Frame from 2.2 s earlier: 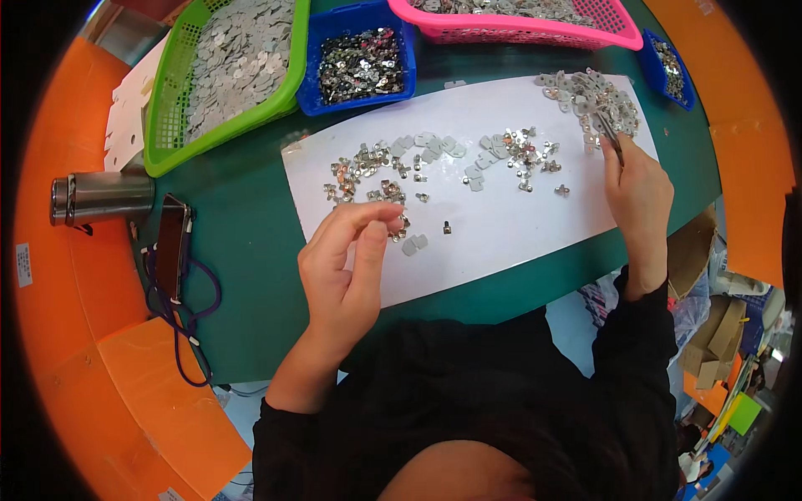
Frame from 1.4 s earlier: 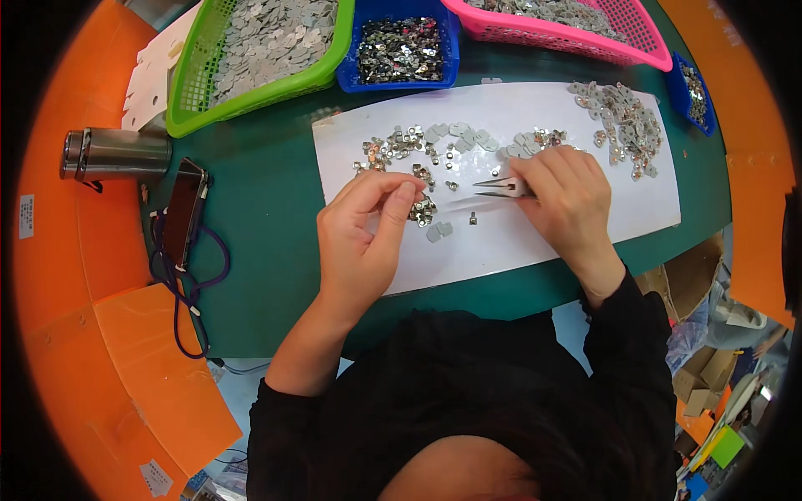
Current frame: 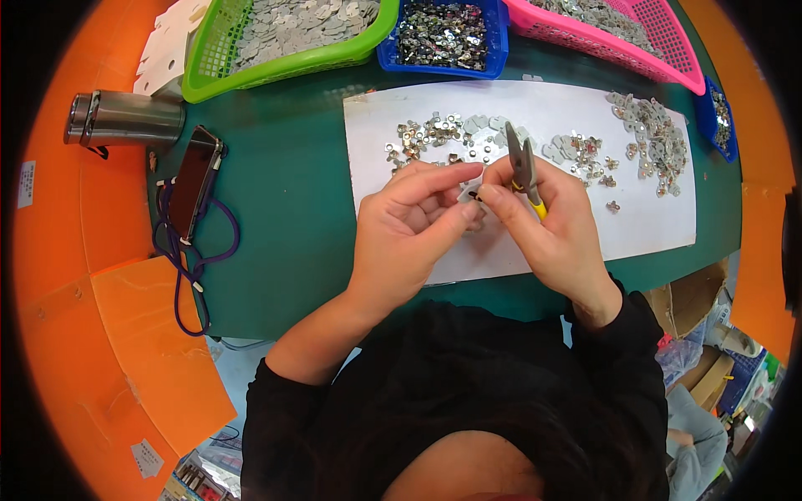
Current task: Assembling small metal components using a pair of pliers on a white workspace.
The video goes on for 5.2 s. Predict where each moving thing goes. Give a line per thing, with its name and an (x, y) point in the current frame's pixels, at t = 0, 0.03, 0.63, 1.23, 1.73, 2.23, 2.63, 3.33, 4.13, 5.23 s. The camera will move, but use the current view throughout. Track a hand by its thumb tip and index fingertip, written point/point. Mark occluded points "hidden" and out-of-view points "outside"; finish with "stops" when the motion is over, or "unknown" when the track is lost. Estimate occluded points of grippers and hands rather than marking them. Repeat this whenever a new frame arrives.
yellow-handled pliers: (525, 173) (525, 173) (533, 188) (520, 198) (542, 232) (532, 237) (520, 236) (520, 230) (520, 262) (522, 236)
small grey plate: (470, 194) (470, 194) (482, 217) (478, 237) (469, 253) (455, 254) (463, 261) (470, 250) (464, 261) (468, 236)
small metal clip: (476, 194) (477, 194) (488, 221) (487, 246) (476, 240) (469, 245) (476, 252) hidden hidden hidden
left hand: (468, 209)/(475, 166) (469, 209)/(476, 166) (468, 210)/(489, 184) (466, 226)/(459, 208) (465, 255)/(449, 255) (450, 262)/(423, 260) (456, 270)/(430, 265) (467, 244)/(476, 226) (469, 252)/(470, 247) (464, 235)/(467, 243)
right hand: (488, 193)/(489, 191) (489, 193)/(490, 192) (497, 214)/(499, 213) (493, 237)/(498, 239) (489, 247)/(489, 236) (527, 216)/(528, 187) (522, 202)/(521, 178) (535, 204)/(531, 185) (513, 289)/(532, 291) (524, 243)/(540, 237)

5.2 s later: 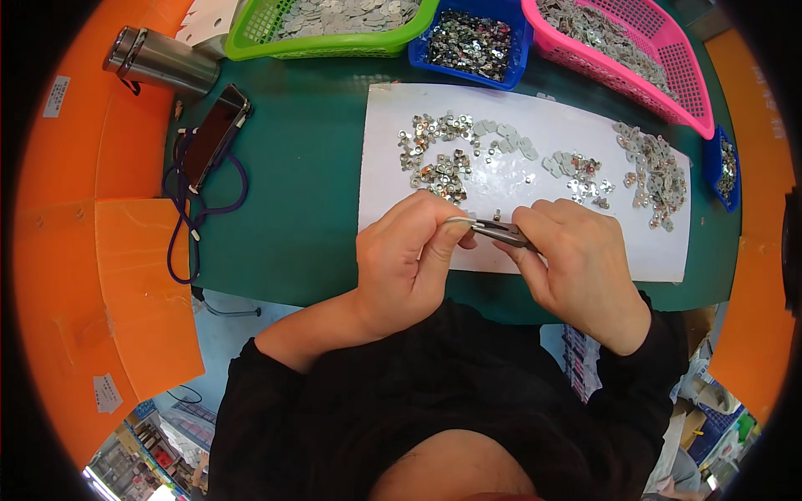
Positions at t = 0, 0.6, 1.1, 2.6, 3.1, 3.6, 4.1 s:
yellow-handled pliers: (511, 234) (509, 231) (506, 234) (574, 204) (553, 210) (543, 220) (536, 228)
small grey plate: (460, 220) (458, 215) (457, 215) (480, 207) (493, 229) (485, 233) (482, 232)
left hand: (456, 218)/(458, 228) (453, 215)/(458, 224) (453, 217)/(458, 226) (477, 207)/(476, 194) (487, 235)/(483, 221) (478, 232)/(478, 222) (474, 232)/(475, 222)
right hand: (512, 241)/(528, 238) (508, 241)/(524, 236) (508, 246)/(518, 238) (566, 208)/(571, 192) (517, 219)/(526, 214) (509, 224)/(521, 220) (508, 227)/(524, 220)

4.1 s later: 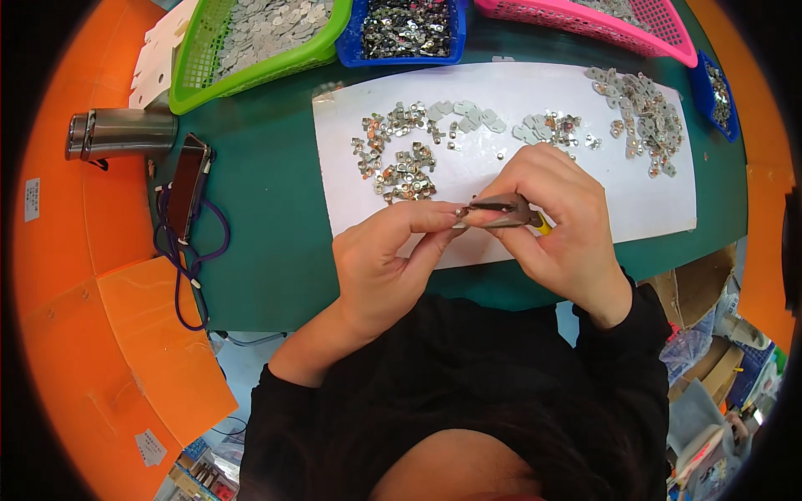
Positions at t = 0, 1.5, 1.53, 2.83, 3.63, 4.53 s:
yellow-handled pliers: (515, 210) (494, 217) (494, 217) (493, 225) (498, 254) (507, 232)
small grey plate: (459, 225) (438, 231) (438, 231) (440, 234) (450, 242) (456, 238)
small metal clip: (461, 214) (442, 229) (442, 229) hidden (455, 236) (458, 242)
left hand: (451, 227)/(447, 217) (433, 219)/(435, 201) (434, 220)/(436, 203) (433, 229)/(432, 224) (432, 246)/(434, 245) (437, 229)/(440, 234)
right hand: (483, 216)/(498, 205) (526, 210)/(509, 189) (525, 212)/(508, 192) (516, 222)/(506, 205) (493, 278)/(532, 306) (525, 242)/(542, 229)

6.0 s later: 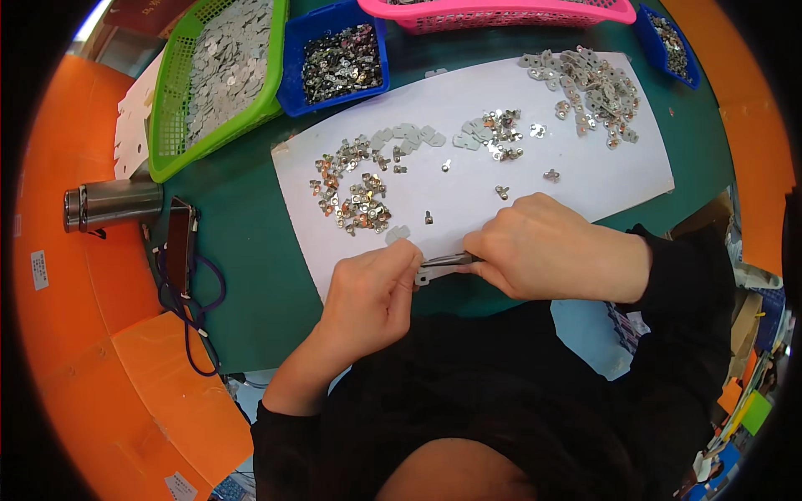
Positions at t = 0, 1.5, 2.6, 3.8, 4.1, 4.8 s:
yellow-handled pliers: (464, 259) (450, 261) (488, 258) (519, 226) (439, 258) (504, 230)
small grey plate: (420, 274) (409, 236) (435, 233) (321, 159) (293, 143) hidden
left hand: (408, 265)/(410, 270) (396, 220)/(404, 218) (423, 228)/(428, 223) (330, 162)/(332, 165) (286, 143)/(290, 137) (446, 146)/(464, 118)
right hand: (478, 269)/(496, 255) (441, 232)/(431, 225) (451, 240)/(459, 218) (501, 248)/(493, 231) (445, 257)/(428, 231) (475, 240)/(471, 237)

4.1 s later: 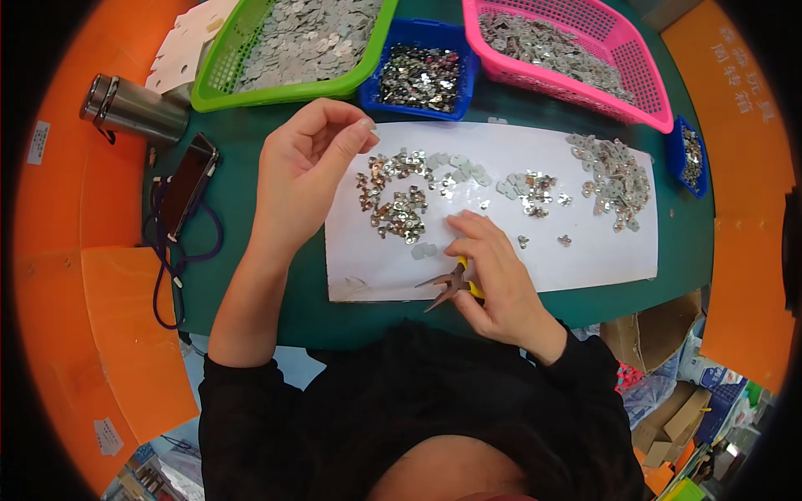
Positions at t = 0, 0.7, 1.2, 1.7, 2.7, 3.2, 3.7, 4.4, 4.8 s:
yellow-handled pliers: (455, 281) (521, 272) (502, 268) (496, 279) (627, 257) (624, 253) (651, 241) (640, 233) (576, 235)
handful of grey plates: hidden hidden hidden (321, 17) (501, 205) (486, 210) (477, 184) stops
left hand: (368, 129)/(369, 125) (496, 187)/(518, 170) (359, 50)/(353, 23) (344, 11)/(332, 20) (486, 213)/(512, 195) (493, 193)/(493, 186) (495, 174)/(495, 165) (387, 354)/(383, 334) (363, 348)/(361, 339)
right hand: (459, 281)/(455, 254) (496, 273)/(490, 270) (490, 275)/(476, 265) (476, 279)/(469, 269) (619, 250)/(599, 233) (616, 244)/(597, 228) (646, 236)/(632, 224) (629, 223)/(616, 218) (564, 235)/(577, 225)

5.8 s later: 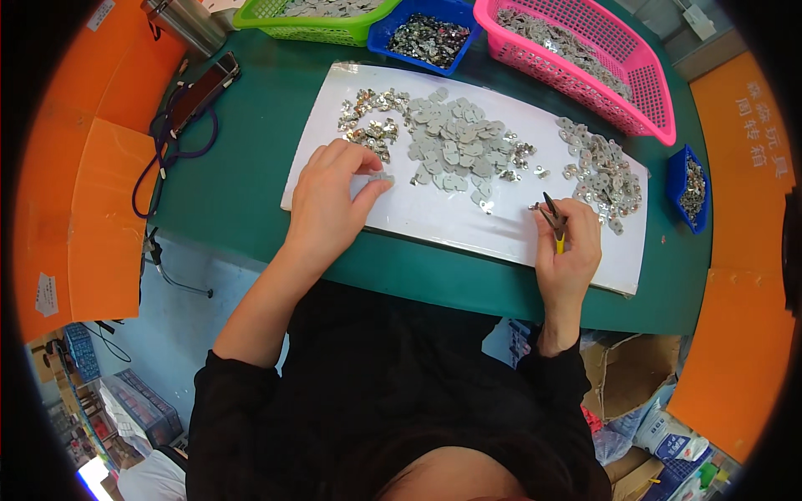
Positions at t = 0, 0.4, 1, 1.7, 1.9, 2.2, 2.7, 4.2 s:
yellow-handled pliers: (558, 224) (588, 230) (553, 213) (549, 198) (540, 221) (548, 212) (557, 193) (557, 200)
small grey plate: (381, 179) (416, 186) (490, 183) (474, 186) (472, 204) (472, 204) (469, 187) (474, 188)
small metal clip: (535, 207) (549, 216) (504, 191) (487, 192) (485, 196) (482, 202) (481, 182) hidden
left hand: (381, 182)/(371, 168) (414, 191)/(415, 177) (486, 183)/(488, 175) (463, 168)/(478, 164) (460, 187)/(473, 185) (461, 190)/(469, 185) (453, 187)/(463, 167) (457, 196)/(469, 167)
right hand: (545, 214)/(555, 208) (552, 222)/(557, 216) (506, 195)/(519, 182) (490, 189)/(498, 179) (477, 206)/(487, 197) (482, 204)/(490, 196) (486, 188)/(492, 178) (482, 192)/(513, 169)

